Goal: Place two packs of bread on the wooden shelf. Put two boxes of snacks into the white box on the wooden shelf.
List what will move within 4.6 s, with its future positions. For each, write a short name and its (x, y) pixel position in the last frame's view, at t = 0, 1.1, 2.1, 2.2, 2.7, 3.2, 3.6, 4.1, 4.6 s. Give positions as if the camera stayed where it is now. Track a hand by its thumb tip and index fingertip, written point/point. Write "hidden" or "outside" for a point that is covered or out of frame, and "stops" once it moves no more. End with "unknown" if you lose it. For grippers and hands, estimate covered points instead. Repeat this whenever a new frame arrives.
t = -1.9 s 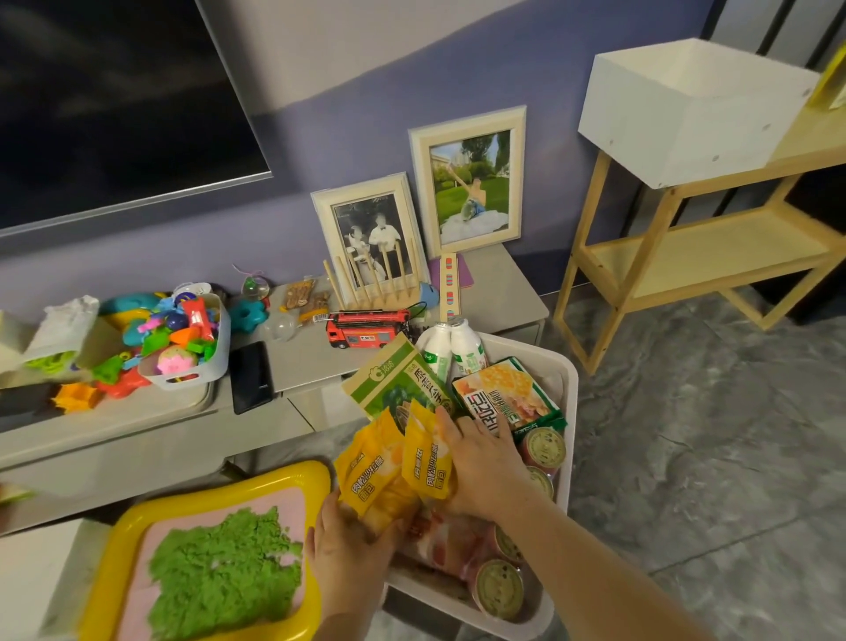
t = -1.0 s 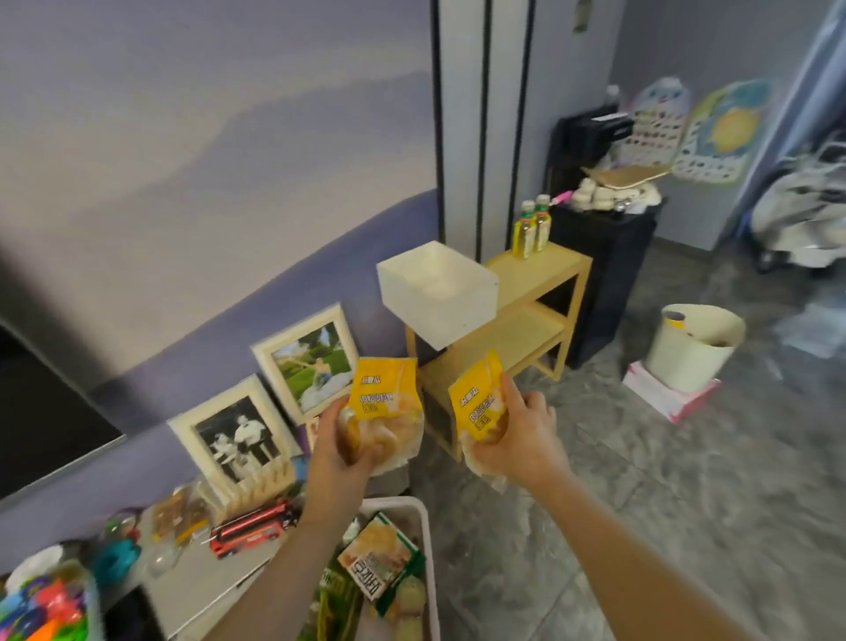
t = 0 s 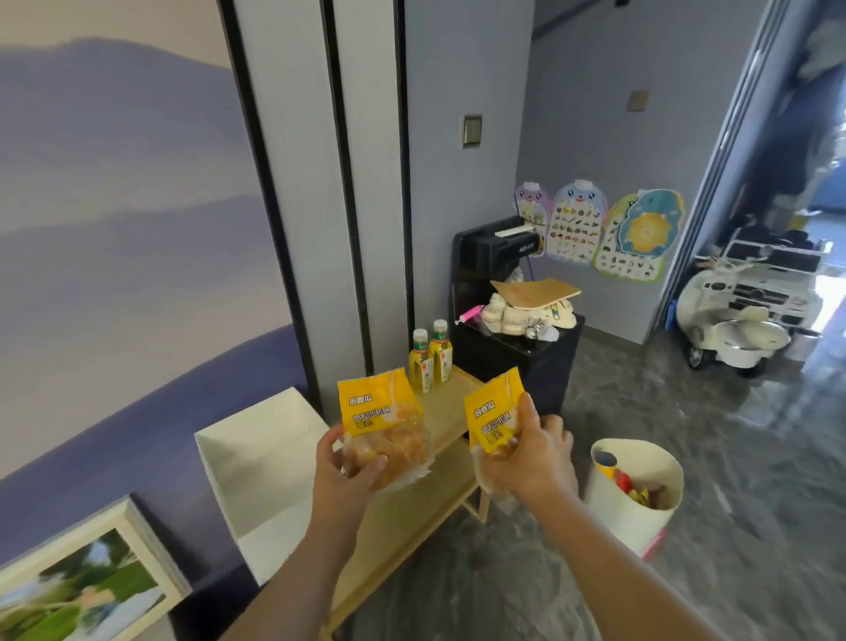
yellow bread pack: (385, 428) (360, 382) (364, 398) stops
yellow bread pack: (496, 426) (409, 374) (395, 383) stops
left hand: (386, 454)/(350, 426) (367, 396)/(344, 388) (377, 417)/(345, 401) (375, 417)/(344, 400) (377, 409)/(344, 399) (387, 397)/(354, 381) (384, 418)/(363, 380) (325, 553)/(289, 498) outside
right hand: (473, 442)/(529, 390) (404, 386)/(427, 352) (388, 405)/(400, 373) (389, 405)/(399, 374) (400, 406)/(400, 375) (415, 398)/(421, 363) (465, 433)/(484, 391) (542, 565)/(563, 495) outside

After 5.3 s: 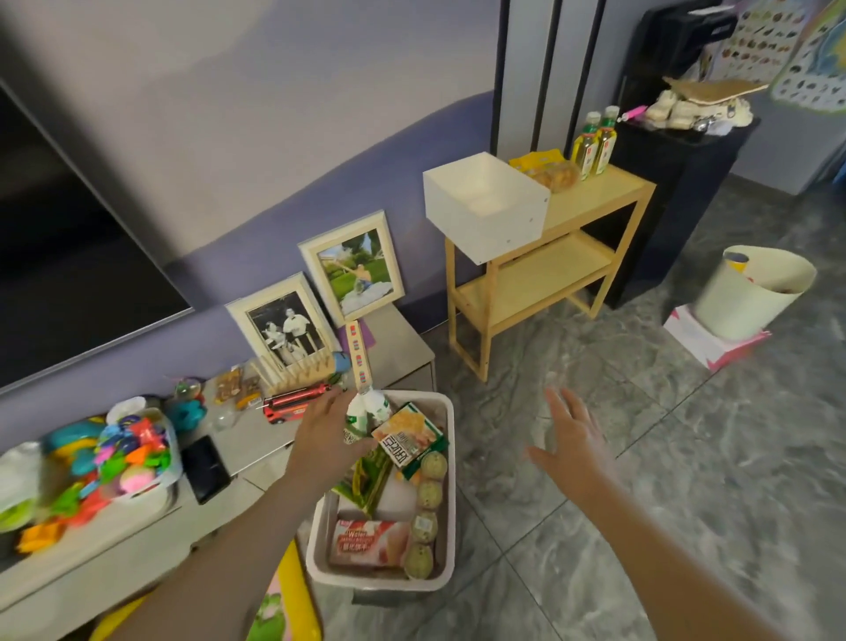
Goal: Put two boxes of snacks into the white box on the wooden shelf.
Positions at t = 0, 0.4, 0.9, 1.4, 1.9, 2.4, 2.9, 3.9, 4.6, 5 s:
green sunflower seed bag: (364, 473) (364, 473) (364, 473) (364, 473) (341, 453) (335, 448) (307, 359) (634, 95) (519, 46) (505, 87)
orange, white and green cracker pack: (410, 437) (410, 437) (410, 437) (410, 437) (402, 435) (401, 430) (424, 370) (708, 177) (589, 91) (580, 103)
left hand: (378, 435)/(352, 386) (337, 482)/(315, 437) (330, 485)/(305, 449) (332, 478)/(288, 455) (333, 464)/(297, 435) (325, 458)/(305, 422) (302, 394)/(279, 355) (536, 167)/(527, 121) (461, 112)/(451, 77) (460, 147)/(448, 121)
right hand: (527, 445)/(552, 383) (478, 478)/(501, 417) (420, 466)/(437, 415) (395, 448)/(410, 404) (385, 471)/(418, 412) (388, 457)/(404, 408) (408, 402)/(435, 347) (686, 214)/(722, 163) (577, 122)/(596, 86) (571, 134)/(587, 98)

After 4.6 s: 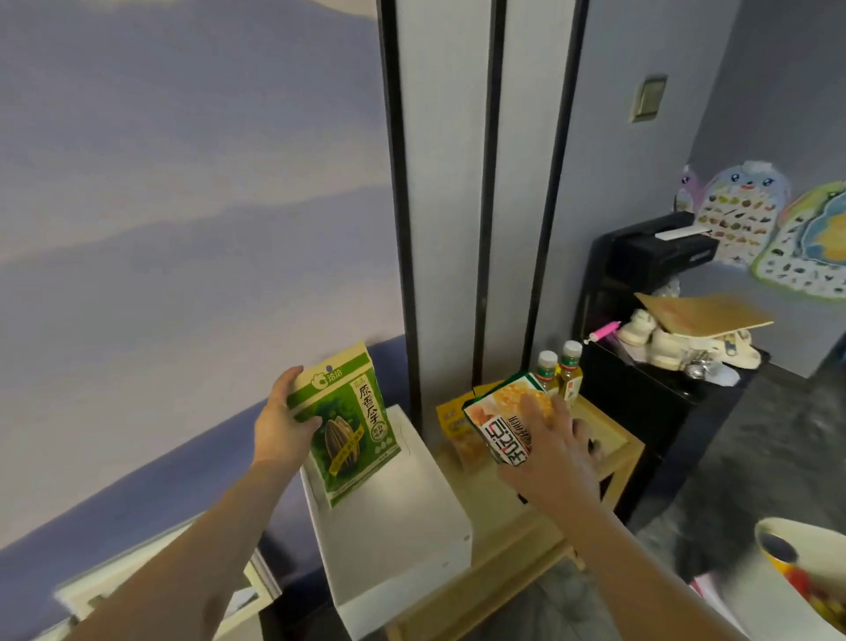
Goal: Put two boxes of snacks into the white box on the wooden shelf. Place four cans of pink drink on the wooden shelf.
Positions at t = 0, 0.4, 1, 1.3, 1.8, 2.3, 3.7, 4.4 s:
green sunflower seed bag: (344, 424) (362, 433) (356, 440) (358, 440) (363, 448) (362, 449) (352, 462) (352, 462)
orange, white and green cracker pack: (512, 420) (508, 410) (412, 454) (377, 492) (399, 508) (397, 510) (393, 521) (393, 521)
left hand: (313, 422)/(300, 370) (338, 433)/(325, 391) (335, 441)/(327, 401) (338, 443)/(330, 404) (340, 442)/(333, 403) (339, 447)/(331, 408) outside unknown
right hand: (497, 461)/(526, 398) (499, 445)/(522, 386) (398, 490)/(429, 427) (361, 529)/(394, 466) (374, 532)/(420, 482) (373, 530)/(413, 479) outside unknown

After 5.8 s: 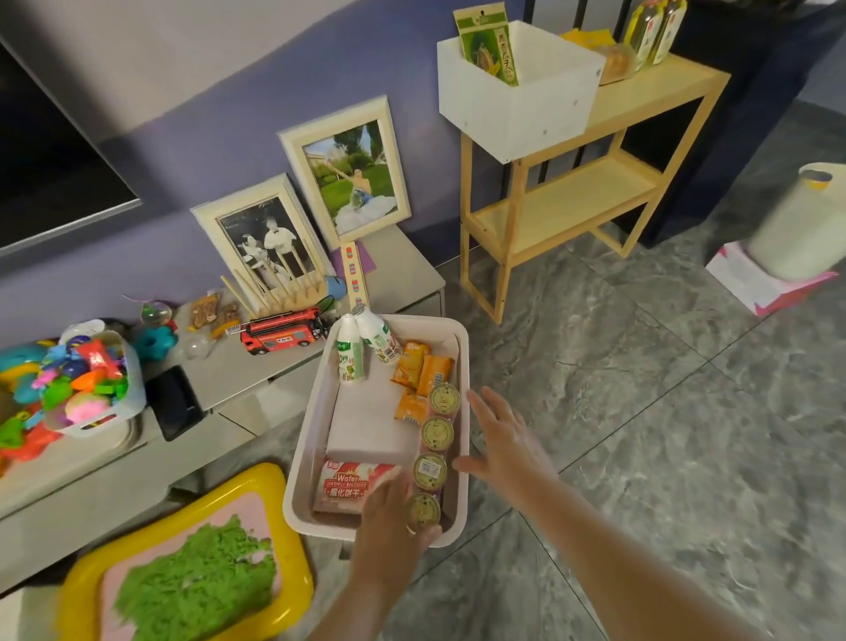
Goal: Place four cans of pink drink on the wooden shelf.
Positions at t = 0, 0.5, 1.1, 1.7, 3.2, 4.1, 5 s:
four-pack of pink cans: (432, 455) (432, 455) (398, 423) (460, 283) outside outside (666, 60)
left hand: (438, 523)/(407, 467) (436, 521)/(410, 460) (377, 476)/(372, 433) (396, 318)/(402, 253) outside (700, 4)/outside (657, 67)/(644, 49)
right hand: (452, 458)/(472, 384) (426, 456)/(443, 380) (426, 421)/(435, 369) (512, 296)/(534, 243) outside outside (693, 41)/(688, 30)

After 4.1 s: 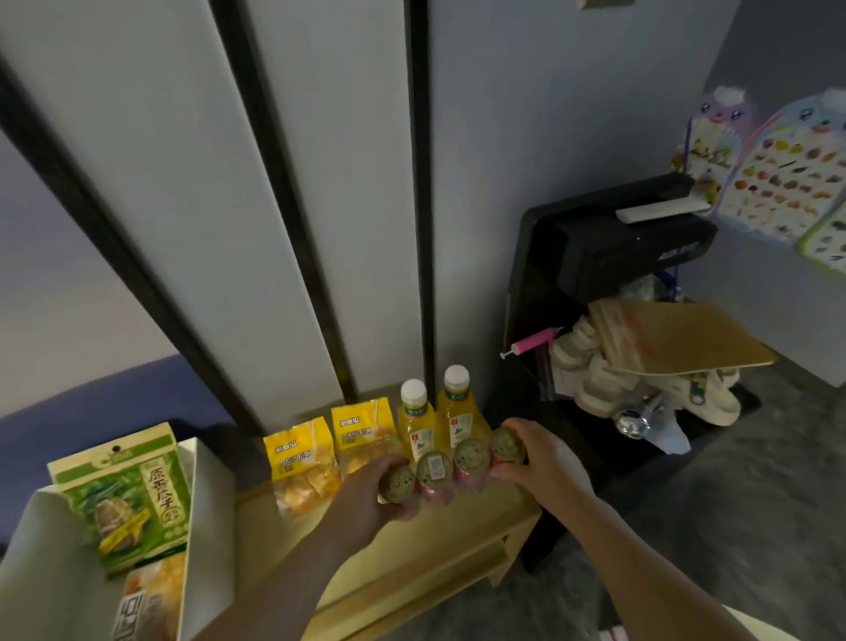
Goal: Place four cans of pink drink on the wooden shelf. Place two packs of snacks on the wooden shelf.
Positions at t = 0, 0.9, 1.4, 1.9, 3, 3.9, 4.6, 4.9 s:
left hand: (415, 511)/(411, 463) (408, 515)/(405, 468) (413, 532)/(392, 451) outside/(271, 633) unknown
right hand: (488, 469)/(503, 422) (475, 468)/(485, 428) (509, 509)/(535, 438) outside unknown

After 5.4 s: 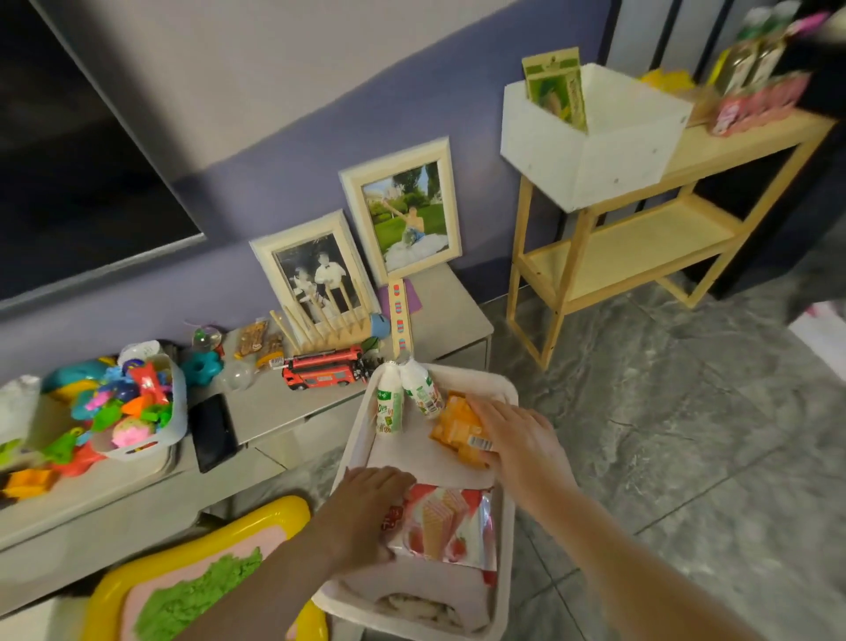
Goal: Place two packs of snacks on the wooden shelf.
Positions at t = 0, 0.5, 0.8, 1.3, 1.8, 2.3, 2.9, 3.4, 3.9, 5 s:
red and white wafer pack: (434, 525) (636, 316) (790, 140) outside (813, 14) (731, 83) (685, 127) (688, 139) stops
small orange snack pack: (472, 440) (816, 342) outside outside outside outside (813, 96) (783, 124) (790, 118) (790, 118)
left hand: (402, 549)/(417, 474) (597, 360)/(592, 276) (751, 179)/(742, 110) (814, 37)/outside (806, 40)/(765, 10) (735, 101)/(706, 77) (688, 141)/(663, 115) (692, 157)/(666, 123) (756, 90)/(723, 56) (649, 259)/(614, 181)
right hand: (473, 449)/(470, 388) outside outside outside outside outside (829, 91)/(806, 72) (797, 119)/(777, 104) outside outside

